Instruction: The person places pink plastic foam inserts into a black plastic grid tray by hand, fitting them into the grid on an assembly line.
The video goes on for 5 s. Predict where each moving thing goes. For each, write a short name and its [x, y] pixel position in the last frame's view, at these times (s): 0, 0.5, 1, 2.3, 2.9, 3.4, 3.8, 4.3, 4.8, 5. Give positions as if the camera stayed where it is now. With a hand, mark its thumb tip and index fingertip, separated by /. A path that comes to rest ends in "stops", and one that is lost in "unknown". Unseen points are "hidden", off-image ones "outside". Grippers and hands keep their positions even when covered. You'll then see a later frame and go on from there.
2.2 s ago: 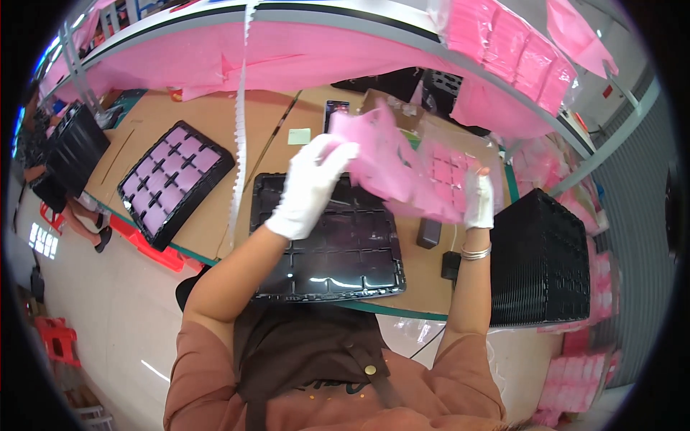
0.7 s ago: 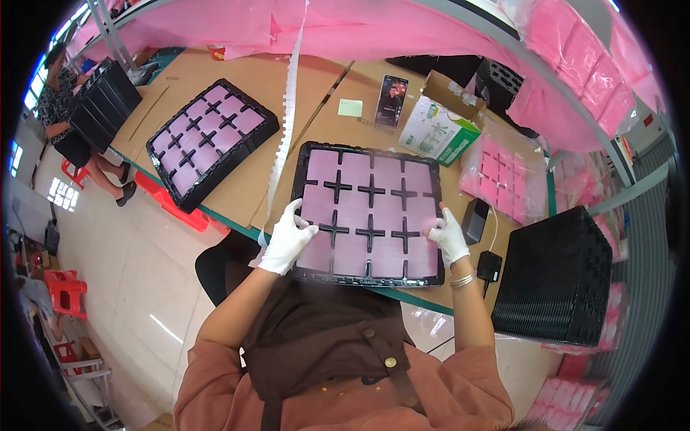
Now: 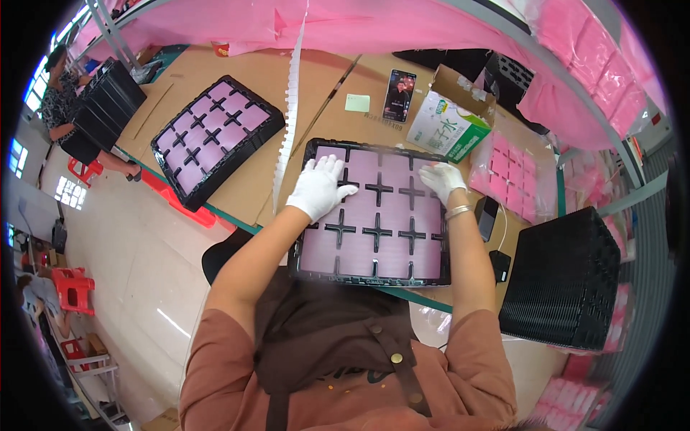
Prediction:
pink foam insert sheet: [375, 212] [375, 212] [355, 198] [204, 135] stops
black plastic grid tray: [375, 214] [375, 214] [353, 200] [206, 139] stops
long white strip of adhesive tabs: [291, 108] [291, 108] [291, 108] [274, 105] [246, 129] [259, 115] [268, 108] [271, 113] [269, 122] [264, 134]
small white adhesive tab: hidden hidden hidden hidden hidden [292, 232] [335, 167] [323, 167] stops
left hand: [346, 188]/[332, 163] [310, 281]/[306, 254] [273, 250]/[260, 237] [248, 209]/[245, 198] [271, 226]/[276, 222] [264, 216]/[270, 217] [258, 216]/[262, 219] [277, 219]/[280, 222] [288, 222]/[291, 225] [284, 223]/[286, 227]
right hand: [429, 164]/[427, 161] [445, 250]/[444, 252] [462, 235]/[460, 236] [256, 173]/[249, 162] [292, 243]/[293, 240] [304, 226]/[306, 224] [338, 162]/[340, 163] [291, 228]/[294, 222] [302, 237]/[304, 232] [305, 243]/[304, 239]

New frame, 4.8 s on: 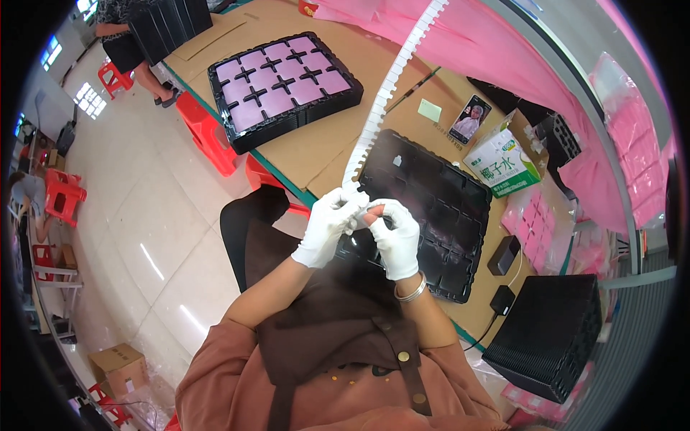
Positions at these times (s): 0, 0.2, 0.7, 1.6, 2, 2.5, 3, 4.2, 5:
long white strip of adhesive tabs: [384, 97] [376, 106] [367, 105] [370, 104] [371, 101] [385, 113] [371, 115] [393, 106] [377, 117]
small white adhesive tab: hidden [358, 224] [362, 245] stops
small white adhesive tab: hidden hidden hidden hidden hidden hidden [393, 232] [415, 206] [463, 269]
left hand: [360, 199]/[360, 203] [357, 199]/[355, 203] [340, 189]/[333, 199] [354, 183]/[355, 185] [360, 187]/[362, 188] [382, 204]/[383, 206] [385, 200]/[386, 202] [389, 200]/[384, 206] [370, 198]/[369, 198]
right hand: [368, 218]/[371, 214] [369, 225]/[371, 221] [364, 237]/[373, 235] [468, 198]/[468, 200] [470, 199]/[474, 199] [396, 214]/[397, 210] [396, 233]/[401, 231] [423, 201]/[427, 200] [461, 266]/[467, 270]

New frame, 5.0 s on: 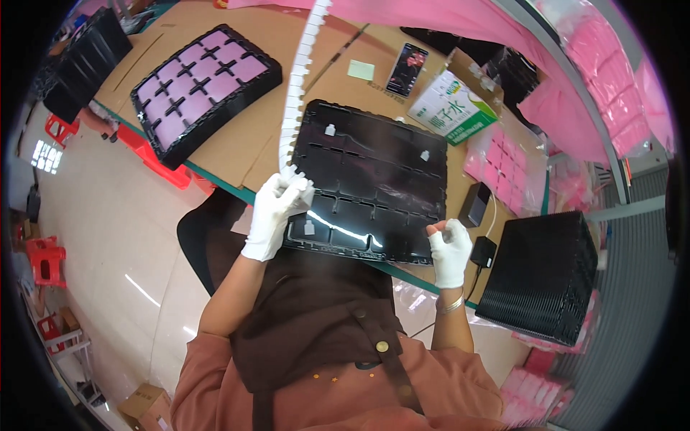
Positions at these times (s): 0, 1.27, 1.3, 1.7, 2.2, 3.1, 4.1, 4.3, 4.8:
long white strip of adhesive tabs: [295, 92] [305, 78] [305, 78] [306, 83] [303, 82] [319, 69] [282, 92] [286, 87] [313, 43]
small white adhesive tab: [309, 228] [309, 228] [309, 228] [309, 228] [309, 228] [309, 228] [310, 230] [323, 222] hidden
small white adhesive tab: [425, 156] [427, 158] [427, 158] [428, 155] [410, 147] hidden hidden hidden hidden
left hand: [304, 180]/[305, 179] [299, 196]/[295, 200] [299, 196]/[295, 200] [301, 197]/[298, 200] [299, 197]/[297, 200] [302, 196]/[301, 198] [254, 194]/[256, 194] [255, 191]/[257, 191] [238, 179]/[236, 178]
right hand: [426, 230]/[434, 232] [428, 158]/[432, 156] [429, 158]/[432, 157] [429, 155]/[434, 156] [414, 146]/[413, 145] [348, 130]/[346, 133] [326, 226]/[323, 228] [346, 208]/[342, 211] [506, 92]/[504, 92]

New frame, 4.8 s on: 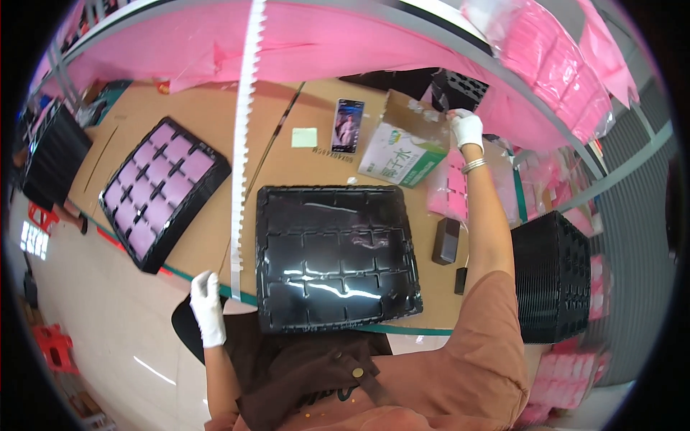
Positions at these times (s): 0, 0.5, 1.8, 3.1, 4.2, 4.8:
pink foam insert sheet: [453, 189] [470, 192] [338, 261] stops
left hand: [213, 278]/[211, 276] [197, 277]/[197, 276] [256, 227]/[260, 226] [288, 272]/[270, 253] [305, 281]/[289, 245] [271, 291]/[253, 283]
right hand: [451, 116]/[449, 116] [442, 178]/[442, 179] [404, 227]/[393, 206] [391, 232]/[399, 212] [393, 236]/[393, 234] [423, 268]/[423, 271]

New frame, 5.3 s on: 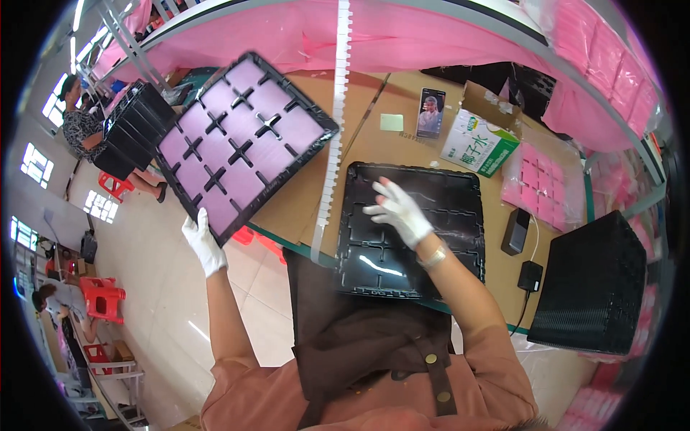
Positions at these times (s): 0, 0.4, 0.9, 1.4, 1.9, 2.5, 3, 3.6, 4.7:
black plastic grid tray: [244, 144] [255, 156] stops
pink foam insert sheet: [244, 142] [253, 153] stops
long white strip of adhesive tabs: [337, 124] [338, 119] [350, 142] [314, 142] [300, 134] [314, 134] [299, 139] [310, 135] [327, 121]
small white adhesive tab: hidden hidden hidden hidden hidden hidden hidden [349, 232] [461, 192]
left hand: [204, 209]/[198, 210] [222, 199]/[214, 205] [254, 195]/[240, 191] [351, 224]/[355, 225] [315, 213]/[320, 214] [328, 214]/[335, 214] [325, 205]/[332, 210] [338, 214]/[346, 216] [350, 203]/[356, 207]
right hand: [382, 196]/[386, 179] [332, 191]/[332, 184] [351, 190]/[351, 188] [356, 243]/[356, 240] [375, 189]/[376, 191] [344, 223]/[346, 220] [360, 253]/[363, 252] [349, 230]/[351, 226] [418, 196]/[424, 190]

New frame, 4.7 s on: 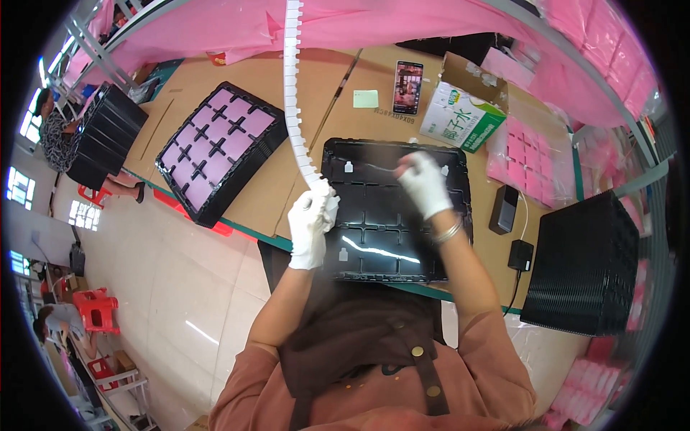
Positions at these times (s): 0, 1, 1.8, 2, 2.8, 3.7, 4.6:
long white strip of adhesive tabs: [291, 102] [292, 116] [304, 123] stops
small white adhesive tab: hidden [448, 254] [449, 253] [449, 253] [451, 255] [452, 252] [488, 127]
left hand: [323, 190]/[330, 192] [300, 202]/[303, 212] [324, 240]/[315, 226] [323, 240]/[314, 226] [323, 239]/[316, 228] [327, 241]/[321, 230] [329, 245]/[326, 236]
right hand: [399, 176]/[404, 169] [452, 249]/[454, 247] [454, 250]/[453, 248] [456, 251]/[454, 250] [457, 252]/[457, 251] [456, 247]/[460, 250] [486, 130]/[485, 128]

